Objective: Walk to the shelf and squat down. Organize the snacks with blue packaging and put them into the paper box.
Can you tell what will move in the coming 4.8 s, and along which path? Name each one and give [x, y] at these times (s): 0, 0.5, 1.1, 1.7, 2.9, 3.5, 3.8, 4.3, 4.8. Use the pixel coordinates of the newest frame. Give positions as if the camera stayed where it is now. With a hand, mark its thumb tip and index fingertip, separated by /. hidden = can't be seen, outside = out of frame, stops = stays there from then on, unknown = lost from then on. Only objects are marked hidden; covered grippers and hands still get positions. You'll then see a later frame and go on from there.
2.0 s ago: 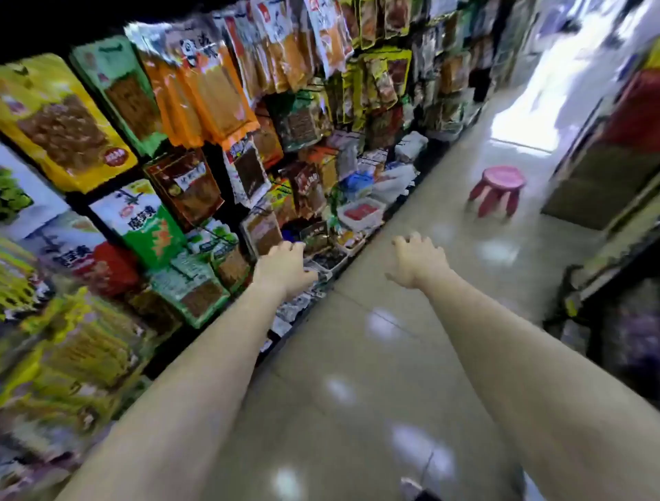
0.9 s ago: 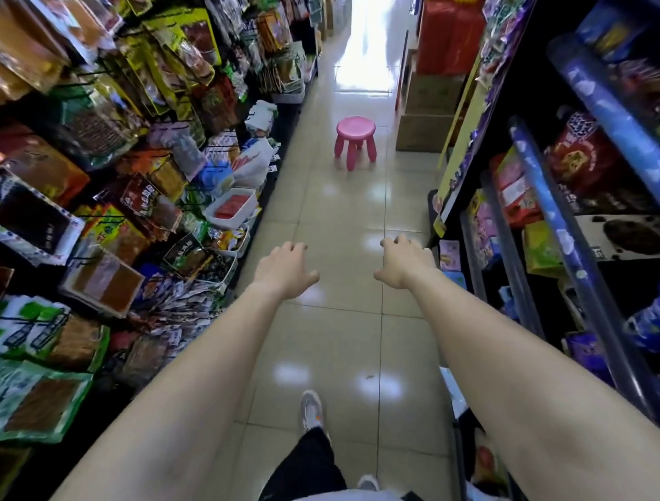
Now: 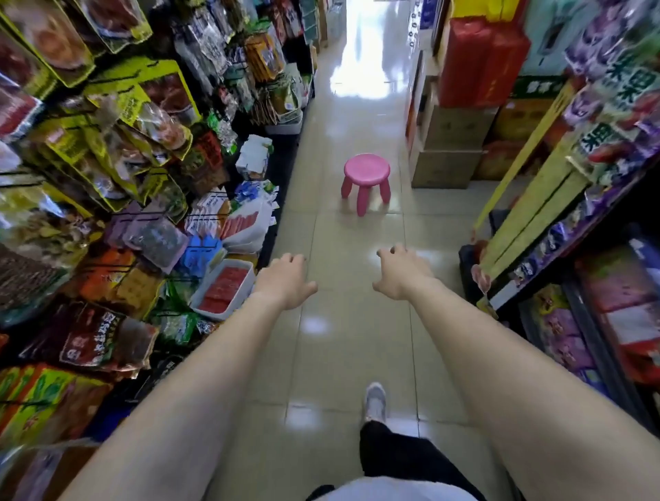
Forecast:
left hand: [313, 282]/[301, 262] [318, 173]/[306, 163] [300, 97]/[293, 94] [296, 54]/[290, 53] [279, 32]/[271, 38] [270, 77]/[258, 84] [270, 90]/[259, 98] [274, 155]/[266, 161] [291, 158]/[283, 164]
right hand: [374, 282]/[383, 258] [369, 167]/[376, 154] [336, 90]/[340, 84] [326, 49]/[332, 46] [292, 26]/[288, 28] [272, 64]/[263, 68] [271, 78]/[262, 83] [276, 143]/[266, 144] [293, 146]/[284, 146]

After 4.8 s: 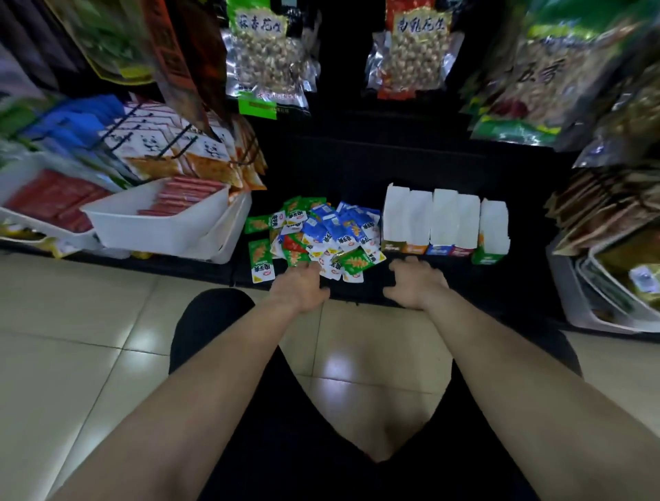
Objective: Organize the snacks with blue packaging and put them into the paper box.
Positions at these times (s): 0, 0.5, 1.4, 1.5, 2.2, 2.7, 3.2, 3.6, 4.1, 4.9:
bunch of blue snack packets: hidden hidden [332, 235] [327, 230] [316, 232] [313, 238] [328, 237] [333, 250] [319, 244] [313, 239]
blue snack packet: hidden hidden hidden hidden [351, 226] [354, 252] [339, 249] hidden hidden hidden
blue snack packet: hidden hidden hidden hidden hidden [360, 211] [360, 211] [360, 211] [362, 223] [355, 227]
left hand: [329, 287]/[316, 267] [351, 286]/[344, 256] [310, 253]/[310, 237] [316, 246]/[317, 226] [313, 227]/[307, 230] [311, 231]/[307, 235] [334, 234]/[330, 236] [335, 245]/[336, 240] [321, 237]/[317, 235] [315, 231]/[307, 227]
right hand: [385, 290]/[393, 266] [376, 308]/[384, 281] [353, 250]/[343, 245] [362, 245]/[347, 240] [349, 243]/[355, 232] [355, 255]/[364, 243] [340, 248]/[347, 239] [340, 238]/[348, 233] [356, 246]/[363, 234] [367, 233]/[365, 227]

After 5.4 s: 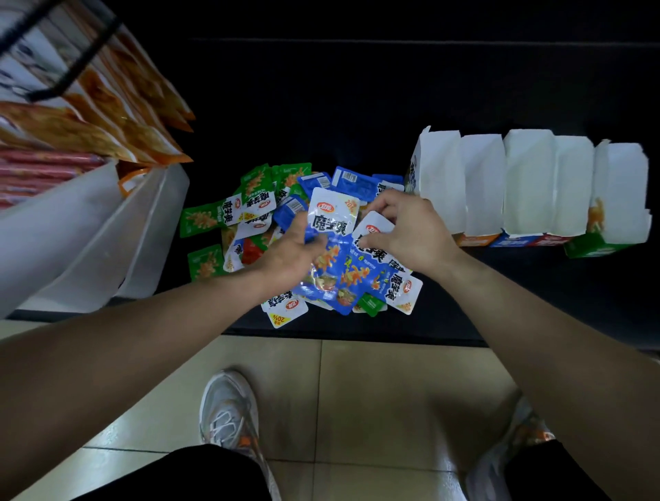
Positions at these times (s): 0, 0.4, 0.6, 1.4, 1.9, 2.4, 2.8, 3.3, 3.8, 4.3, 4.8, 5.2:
bunch of blue snack packets: [326, 244] [318, 245] [339, 269] [299, 251] [327, 272] [250, 252] [252, 250] [339, 245] [525, 329] [463, 205] [469, 226] [491, 230]
blue snack packet: [390, 284] [390, 284] [390, 284] [386, 268] hidden hidden hidden hidden hidden hidden hidden hidden
blue snack packet: hidden hidden hidden hidden hidden [328, 204] [329, 209] [432, 278] hidden hidden hidden hidden
left hand: [322, 234]/[303, 206] [316, 236]/[309, 208] [353, 251]/[341, 230] [307, 245]/[289, 226] [343, 266]/[311, 238] [254, 247]/[243, 248] [252, 244]/[243, 245] [359, 236]/[329, 197] outside/[628, 319] [496, 193]/[473, 171] [487, 204]/[476, 184] [493, 204]/[474, 180]
right hand: [358, 244]/[367, 219] [354, 250]/[364, 234] [346, 238]/[371, 224] [396, 269]/[391, 259] [343, 253]/[364, 242] [311, 274]/[324, 242] [339, 251]/[333, 248] [484, 178]/[476, 207] outside [544, 224]/[544, 200] [546, 232]/[546, 205] [585, 250]/[588, 233]

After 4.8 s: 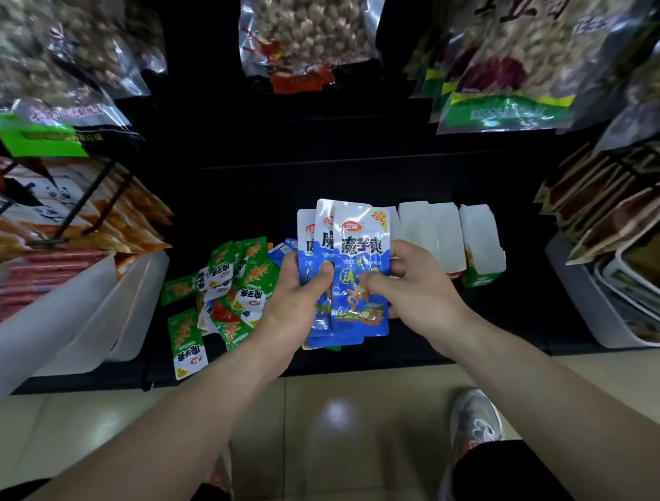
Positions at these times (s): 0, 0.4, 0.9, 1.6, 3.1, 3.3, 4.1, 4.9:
bunch of blue snack packets: [346, 274] [360, 276] [364, 276] [351, 281] [378, 277] [404, 284] [419, 216] [414, 230]
left hand: [328, 263]/[328, 253] [331, 263]/[327, 250] [338, 267]/[339, 261] [339, 291]/[342, 274] [385, 278]/[374, 263] [415, 289]/[408, 269] [430, 224]/[414, 213] [412, 232]/[403, 198]
right hand: [360, 274]/[360, 261] [380, 281]/[378, 273] [372, 284]/[377, 260] [365, 289]/[369, 263] [390, 275]/[373, 255] [415, 281]/[401, 253] [437, 284]/[432, 256] [424, 288]/[419, 266]

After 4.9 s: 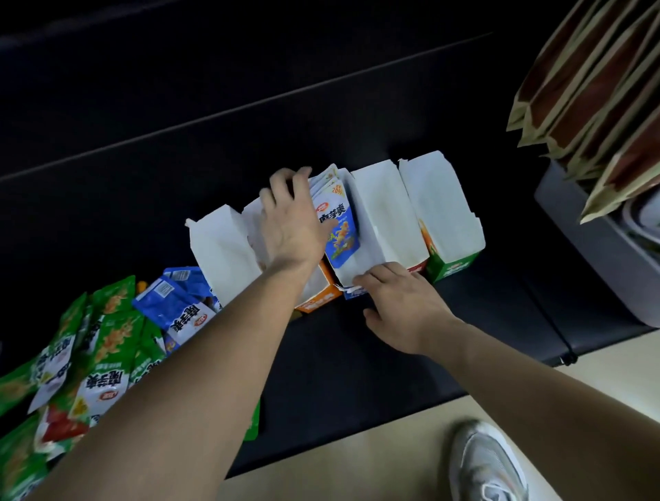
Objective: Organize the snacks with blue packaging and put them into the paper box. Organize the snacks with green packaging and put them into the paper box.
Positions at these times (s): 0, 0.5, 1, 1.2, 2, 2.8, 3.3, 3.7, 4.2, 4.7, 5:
bunch of green snack packets: [253, 421] [253, 421] [253, 421] [212, 403] [177, 428] outside outside [4, 467] [14, 464] [40, 469] [38, 479]
green snack packet: hidden hidden hidden hidden hidden [140, 394] [128, 381] [127, 372] [30, 447] hidden hidden
left hand: [333, 220]/[303, 171] [310, 213]/[290, 180] [27, 467]/[40, 400] [21, 495]/[36, 427] [121, 459]/[128, 426] [11, 485]/outside [2, 481]/[3, 477] outside/[1, 446] outside/[13, 437] [36, 476]/[35, 434] [33, 478]/[36, 438]
right hand: [362, 306]/[352, 271] [355, 304]/[346, 270] [193, 392]/[203, 331] [197, 424]/[209, 363] [177, 437]/[184, 435] [134, 439]/[170, 392] [117, 415]/[170, 360] [144, 386]/[155, 353] [12, 432]/[68, 379] [197, 436]/[175, 383] [205, 429]/[212, 371]

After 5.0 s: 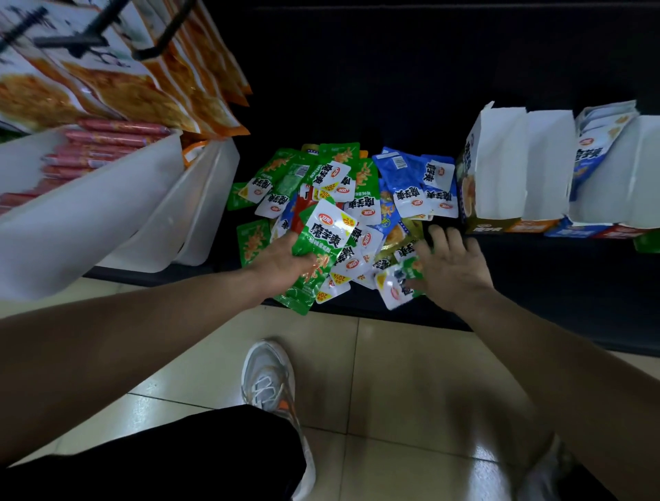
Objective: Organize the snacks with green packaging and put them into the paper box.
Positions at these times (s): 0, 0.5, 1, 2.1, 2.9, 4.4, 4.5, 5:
bunch of green snack packets: [315, 255] [343, 250] [293, 240] [322, 256] [297, 249] [265, 216] [268, 216] [275, 220]
green snack packet: [402, 280] [433, 261] hidden hidden hidden hidden hidden hidden
green snack packet: [365, 190] [365, 190] [365, 190] [365, 190] [384, 207] hidden hidden hidden
green snack packet: hidden hidden hidden hidden [337, 166] [326, 169] [341, 176] [349, 178]
left hand: [319, 252]/[304, 229] [346, 248]/[324, 221] [295, 237]/[288, 230] [334, 237]/[312, 221] [300, 239]/[294, 235] [274, 213]/[263, 208] [275, 212]/[265, 207] [284, 216]/[273, 211]
right hand: [406, 280]/[419, 242] [419, 256]/[411, 250] [348, 234]/[354, 231] [332, 244]/[357, 212] [378, 240]/[415, 221] [335, 203]/[341, 187] [349, 213]/[357, 192] [366, 197]/[371, 194]

